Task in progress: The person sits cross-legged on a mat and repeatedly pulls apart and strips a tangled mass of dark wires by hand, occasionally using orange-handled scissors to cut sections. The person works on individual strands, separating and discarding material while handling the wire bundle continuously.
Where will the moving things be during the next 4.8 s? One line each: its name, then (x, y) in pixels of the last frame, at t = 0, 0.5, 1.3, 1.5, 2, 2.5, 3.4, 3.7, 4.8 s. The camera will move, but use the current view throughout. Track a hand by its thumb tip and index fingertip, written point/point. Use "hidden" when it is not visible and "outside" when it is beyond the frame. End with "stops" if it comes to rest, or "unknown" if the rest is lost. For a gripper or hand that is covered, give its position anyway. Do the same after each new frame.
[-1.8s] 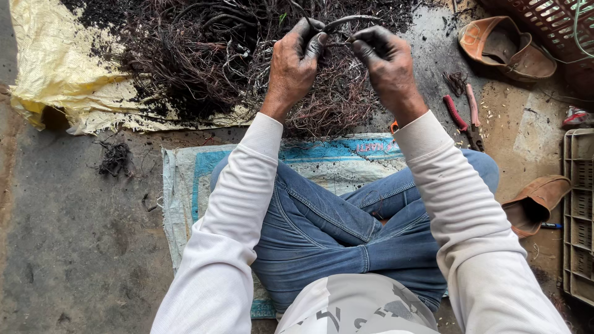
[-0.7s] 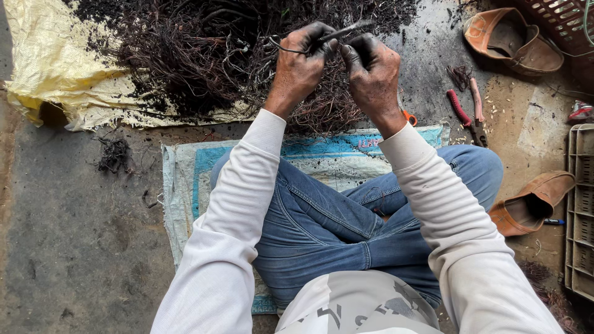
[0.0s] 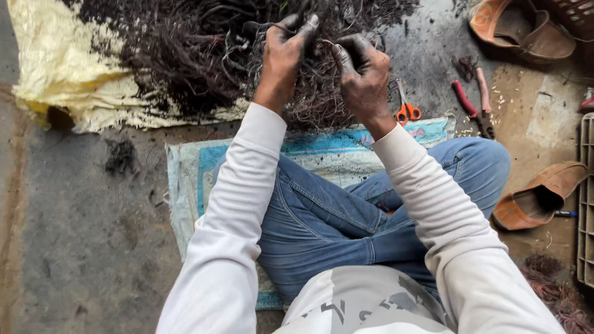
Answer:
dark cable piece with copper strands: (302, 23) (320, 34) (311, 42) (302, 35) (300, 46) (298, 40) (310, 43) (296, 37) (336, 40)
left hand: (308, 25)/(301, 21) (329, 52)/(320, 36) (335, 39)/(325, 42) (324, 36)/(321, 37) (305, 45)/(307, 40) (297, 45)/(283, 37) (328, 56)/(321, 55) (314, 40)/(313, 42) (348, 60)/(347, 54)
right hand: (338, 50)/(334, 53) (348, 37)/(346, 37) (345, 43)/(341, 44) (338, 44)/(335, 48) (325, 56)/(322, 59) (328, 77)/(324, 80) (350, 53)/(356, 58) (383, 50)/(378, 56) (408, 18)/(399, 22)

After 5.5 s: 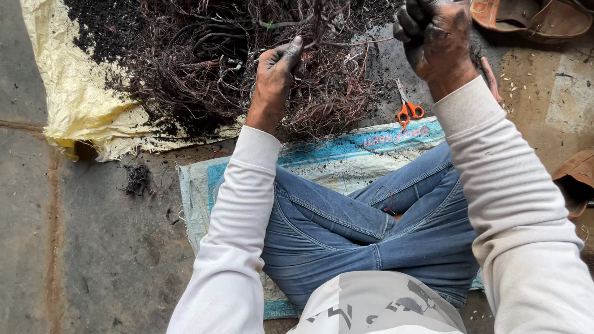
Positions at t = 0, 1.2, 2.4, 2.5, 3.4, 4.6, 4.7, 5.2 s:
dark cable piece with copper strands: (311, 42) (308, 36) (275, 43) (277, 44) (229, 23) (298, 29) (302, 33) (304, 40)
left hand: (296, 44)/(297, 53) (328, 57)/(332, 48) (284, 44)/(283, 40) (287, 41)/(285, 36) (238, 28)/(240, 34) (303, 41)/(302, 39) (309, 45)/(305, 40) (323, 59)/(301, 44)
right hand: outside/(430, 10) outside/(406, 13) (353, 47)/(346, 49) (353, 50)/(346, 52) (368, 21)/(363, 22) (393, 35)/(385, 35) (395, 36)/(388, 36) (348, 56)/(349, 73)

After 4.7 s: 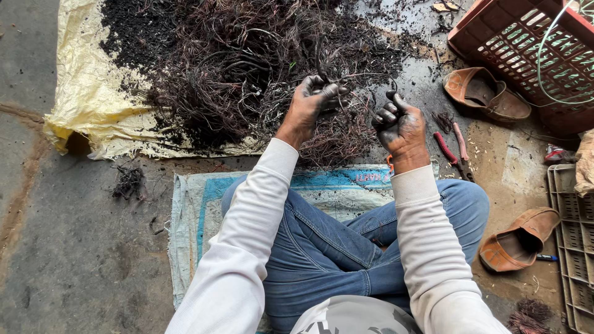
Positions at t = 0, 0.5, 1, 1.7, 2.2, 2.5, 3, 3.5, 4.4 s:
dark cable piece with copper strands: (327, 78) (332, 82) (341, 89) (332, 91) (328, 93) (339, 97) (341, 98) (333, 97) (326, 100)
left hand: (334, 87)/(329, 84) (345, 99)/(330, 85) (346, 93)/(340, 89) (347, 99)/(338, 82) (353, 107)/(349, 99) (348, 113)/(348, 101) (345, 111)/(345, 104) (352, 114)/(353, 103) (343, 107)/(347, 101)
right hand: (398, 93)/(392, 93) (366, 100)/(363, 113) (357, 101)/(355, 101) (367, 98)/(367, 99) (361, 102)/(367, 100) (362, 104)/(367, 102) (360, 106)/(366, 103) (359, 102)/(366, 98) (360, 101)/(363, 99)

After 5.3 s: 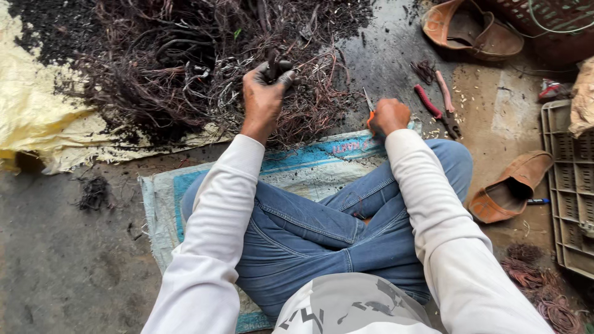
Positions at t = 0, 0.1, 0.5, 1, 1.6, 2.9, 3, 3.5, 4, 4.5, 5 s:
dark cable piece with copper strands: (273, 63) (271, 66) (276, 69) (291, 72) (302, 75) (308, 76) (302, 75) (307, 78) (314, 84) (319, 90) (318, 82)
orange-handled scissors: (372, 113) (374, 110) (357, 105) (328, 121) stops
left hand: (292, 75)/(291, 64) (291, 74)/(290, 64) (297, 76)/(297, 70) (308, 83)/(310, 80) (317, 90)/(314, 87) (319, 92)/(316, 88) (316, 92)/(313, 91) (314, 83)/(316, 83) (323, 92)/(324, 93) (322, 97)/(321, 99) (323, 90)/(322, 99)
right hand: (371, 125)/(382, 113) (374, 119)/(385, 112) (361, 108)/(361, 95) (329, 132)/(325, 114) (331, 131)/(327, 114) (326, 132)/(329, 121) (328, 132)/(329, 121) (333, 134)/(333, 114) stops

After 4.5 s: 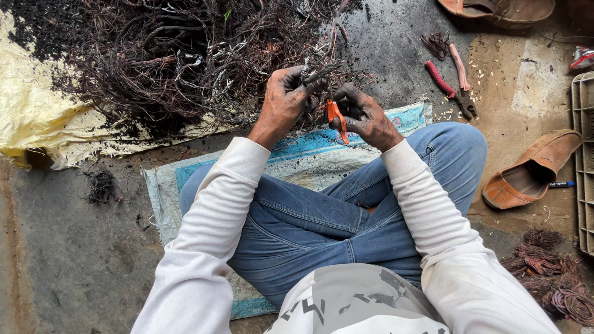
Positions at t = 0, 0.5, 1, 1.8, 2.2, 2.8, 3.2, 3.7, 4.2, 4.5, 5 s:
dark cable piece with copper strands: (316, 74) (314, 66) (276, 45) (266, 47) (248, 45) (260, 42) (268, 48) (260, 50) (276, 38) (272, 31) (299, 30)
orange-handled scissors: (333, 111) (330, 110) (380, 85) (365, 106) stops
thin copper wire strand: hidden hidden (334, 49) (329, 48) (399, 45) (472, 28) hidden hidden hidden hidden hidden
left hand: (319, 82)/(319, 84) (319, 75)/(319, 85) (282, 55)/(285, 67) (271, 55)/(275, 65) (257, 50)/(259, 49) (267, 49)/(268, 58) (283, 50)/(264, 39) (266, 55)/(275, 58) (279, 67)/(277, 37) (280, 56)/(283, 47) (287, 64)/(289, 55)
right hand: (334, 121)/(332, 103) (331, 117)/(331, 103) (378, 83)/(385, 77) (345, 70)/(335, 53) (412, 42)/(405, 30) (473, 24)/(478, 10) (456, 4)/outside (304, 41)/(304, 13) (293, 18)/(289, 9) (283, 40)/outside (318, 15)/(323, 4)

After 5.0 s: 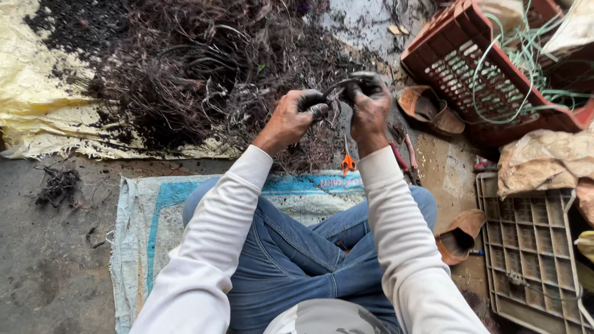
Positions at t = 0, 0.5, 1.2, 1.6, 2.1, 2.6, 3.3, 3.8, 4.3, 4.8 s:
dark cable piece with copper strands: (336, 87) (314, 94) (307, 91) (302, 87) (310, 86) (323, 95) (329, 96) (332, 100) (339, 106) (334, 113)
orange-handled scissors: (348, 160) (348, 160) (345, 157) (355, 156) (348, 149) (340, 139) (341, 136) (342, 136) (343, 144) (347, 154)
left hand: (325, 107)/(324, 102) (315, 105)/(319, 98) (303, 106)/(303, 99) (304, 103)/(301, 92) (312, 101)/(313, 92) (321, 103)/(324, 105) (324, 108)/(326, 108) (329, 111)/(330, 111) (331, 117)/(333, 119) (330, 133)/(333, 116)
right hand: (350, 82)/(354, 76) (351, 96)/(349, 87) (340, 162)/(352, 155) (350, 161)/(355, 155) (343, 156)/(343, 143) (342, 148)/(336, 131) (342, 149)/(337, 131) (342, 148)/(340, 128) (342, 154)/(339, 137) (347, 160)/(341, 150)

